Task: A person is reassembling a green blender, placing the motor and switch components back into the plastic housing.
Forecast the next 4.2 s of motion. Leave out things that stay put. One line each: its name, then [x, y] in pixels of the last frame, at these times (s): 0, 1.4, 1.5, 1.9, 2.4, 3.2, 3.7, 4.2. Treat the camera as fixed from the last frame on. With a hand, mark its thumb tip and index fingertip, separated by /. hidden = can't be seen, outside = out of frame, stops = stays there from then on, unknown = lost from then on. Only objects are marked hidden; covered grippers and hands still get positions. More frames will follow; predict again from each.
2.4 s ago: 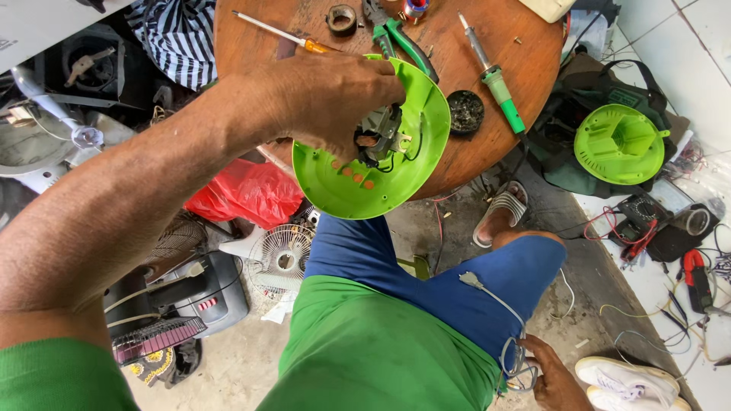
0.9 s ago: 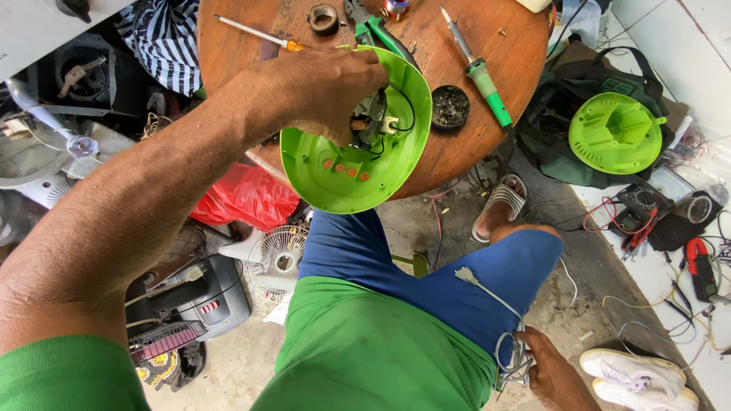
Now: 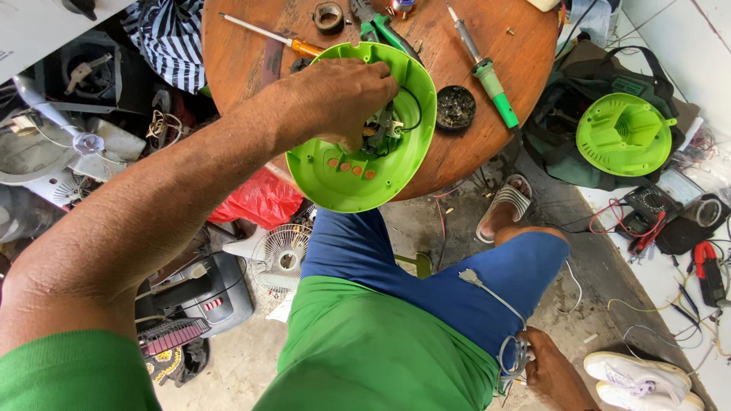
green blender housing with motor: [363, 129] [345, 124] [345, 124] [345, 124] [348, 125] [351, 121] [356, 118] [356, 118]
black switch block with green buttons: hidden hidden [262, 117] [262, 117] [262, 117] [262, 117] [262, 117] [241, 135]
grey power cord with plug: [516, 340] [514, 326] [514, 326] [475, 310] stops
left hand: [345, 151]/[377, 100] [212, 75]/[220, 47] [205, 137]/[210, 117] [289, 214]/[254, 148] [335, 216]/[288, 133] [323, 201]/[282, 117] [231, 148]/[207, 123] [246, 149]/[243, 134]
right hand: [537, 363]/[517, 334] [507, 334]/[523, 310] [508, 329]/[518, 306] [473, 270]/[498, 217] [358, 145]/[343, 84] [362, 150]/[333, 69] [505, 258]/[523, 235] [488, 274]/[495, 246]

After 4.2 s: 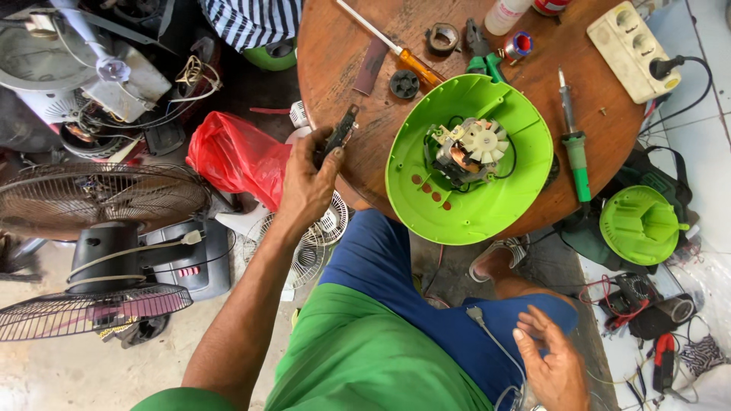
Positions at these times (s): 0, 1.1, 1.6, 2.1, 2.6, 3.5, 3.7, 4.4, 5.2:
black switch block with green buttons: [339, 135] [370, 115] stops
grey power cord with plug: [511, 365] [487, 364] [494, 361] [483, 312] [451, 376] [416, 362] [438, 349] [414, 334] [423, 278]
left hand: [337, 149]/[329, 130] [381, 128]/[355, 104] [396, 283]/[396, 258] [434, 330]/[443, 274] [294, 285]/[292, 264] [289, 303]/[292, 275] [447, 392]/[456, 325] [341, 338]/[343, 328] [399, 272]/[411, 275]
right hand: [520, 332]/[529, 305] [488, 379]/[492, 368] [513, 386]/[501, 378] [505, 327]/[492, 316] [478, 387]/[466, 385] [505, 371]/[505, 365] [436, 352]/[445, 353] [513, 335]/[510, 331] [478, 289]/[469, 265]

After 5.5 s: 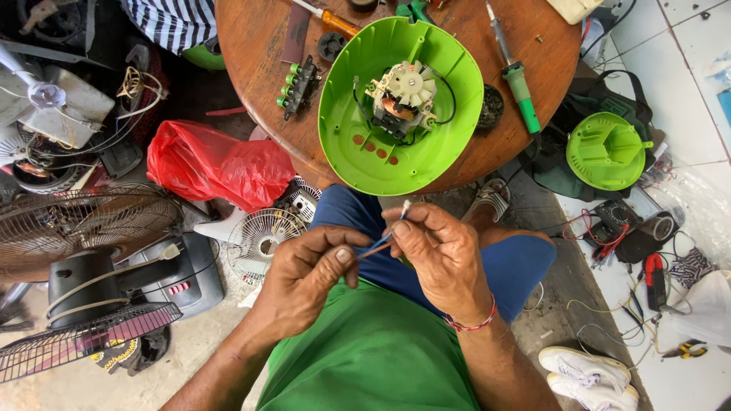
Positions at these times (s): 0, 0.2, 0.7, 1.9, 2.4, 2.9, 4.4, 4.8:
grey power cord with plug: [368, 249] [361, 242] [336, 200] [303, 149] [303, 150] [316, 158] [322, 118] [321, 111]
left hand: [353, 246]/[367, 238] [380, 255]/[379, 218] [341, 196]/[346, 199] [312, 138]/[313, 136] [317, 144]/[320, 135] [333, 150]/[334, 139] [329, 116]/[330, 108] [323, 113]/[323, 103]
right hand: [397, 226]/[387, 215] [384, 222]/[381, 212] [409, 193]/[401, 172] [455, 211]/[451, 200] [453, 78]/outside [466, 60]/[442, 12] [370, 74]/[371, 61] [355, 104]/[354, 101]

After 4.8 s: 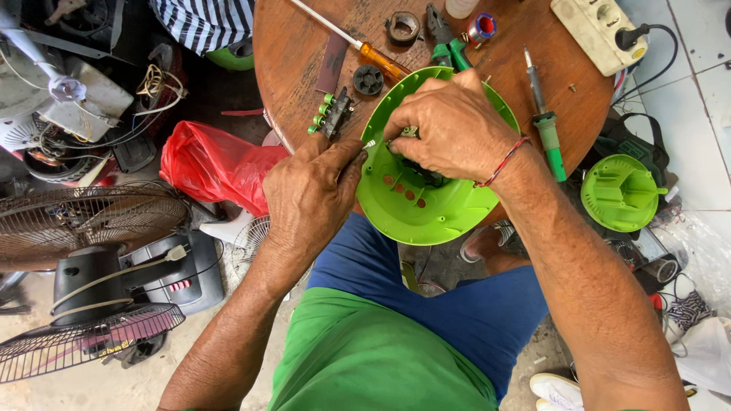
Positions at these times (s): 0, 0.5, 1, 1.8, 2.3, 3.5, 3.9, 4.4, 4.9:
grey power cord with plug: [359, 154] [349, 162] [339, 162] [367, 155] [366, 155] [369, 155] [374, 153] [362, 155] [338, 183]
left hand: [362, 157]/[361, 145] [352, 169]/[358, 157] [342, 161]/[356, 145] [362, 159]/[365, 156] [364, 158]/[367, 157] [371, 156]/[369, 150] [372, 152]/[372, 153] [379, 165]/[363, 122] [302, 171]/[304, 139]
right hand: [391, 146]/[389, 142] [392, 154]/[392, 149] [389, 148]/[385, 152] [403, 143]/[391, 138] [399, 142]/[388, 140] [397, 147]/[383, 144] [401, 147]/[387, 147] [446, 103]/[435, 95] [515, 183]/[510, 170]

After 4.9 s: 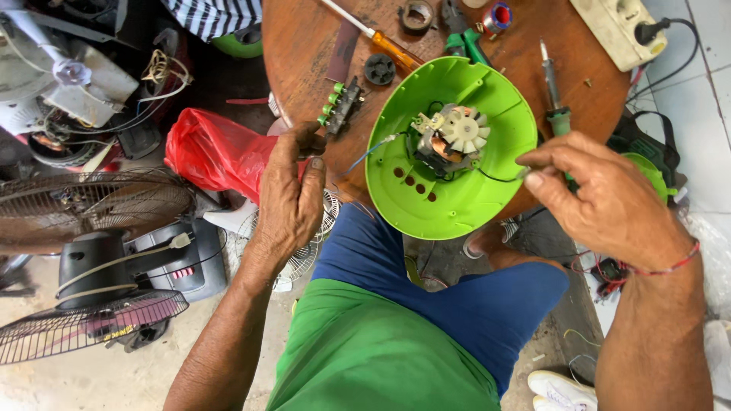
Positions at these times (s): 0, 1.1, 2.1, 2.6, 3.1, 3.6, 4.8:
black switch block with green buttons: [340, 106] [306, 148] [428, 168] [403, 160] [417, 168] stops
left hand: [315, 159]/[317, 127] [305, 168]/[297, 112] [456, 196]/[437, 104] [419, 184]/[405, 108] [435, 182]/[419, 117] [432, 175]/[414, 132] [427, 171]/[419, 134]
right hand: [530, 178]/[525, 164] [458, 195]/[447, 181] [464, 183]/[464, 173] [470, 183]/[460, 176] [465, 186]/[461, 182] [456, 189]/[456, 188] [455, 189]/[452, 183]

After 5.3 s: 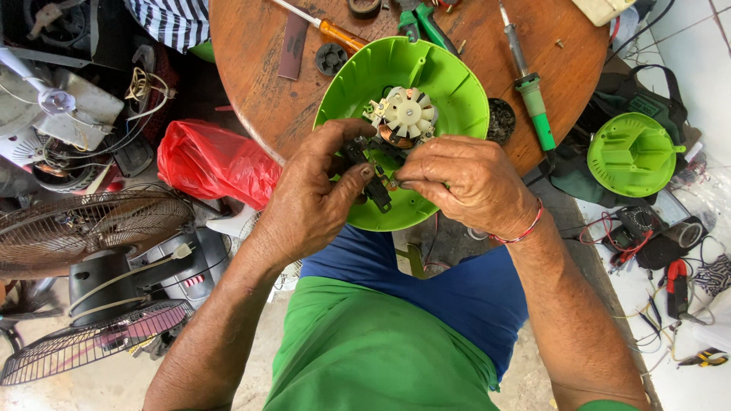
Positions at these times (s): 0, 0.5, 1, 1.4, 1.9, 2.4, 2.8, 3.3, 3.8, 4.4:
black switch block with green buttons: [363, 170] [370, 169] [370, 169] [375, 163] [376, 171] [383, 167] [372, 165] [373, 167] [382, 169] [380, 168]
left hand: [366, 166]/[372, 133] [374, 165]/[376, 127] [377, 165]/[379, 128] [382, 161]/[370, 132] [375, 168]/[355, 148] [352, 192]/[363, 163] [341, 195]/[344, 165] [362, 207]/[365, 158] [371, 210]/[371, 160] [368, 206]/[370, 161]
right hand: [402, 180]/[399, 176] [408, 178]/[404, 175] [401, 177]/[401, 178] [402, 195]/[413, 159] [400, 197]/[401, 170] [412, 194]/[409, 180] [399, 190]/[402, 190] [398, 190]/[399, 183] [455, 199]/[446, 183] [402, 210]/[402, 157]

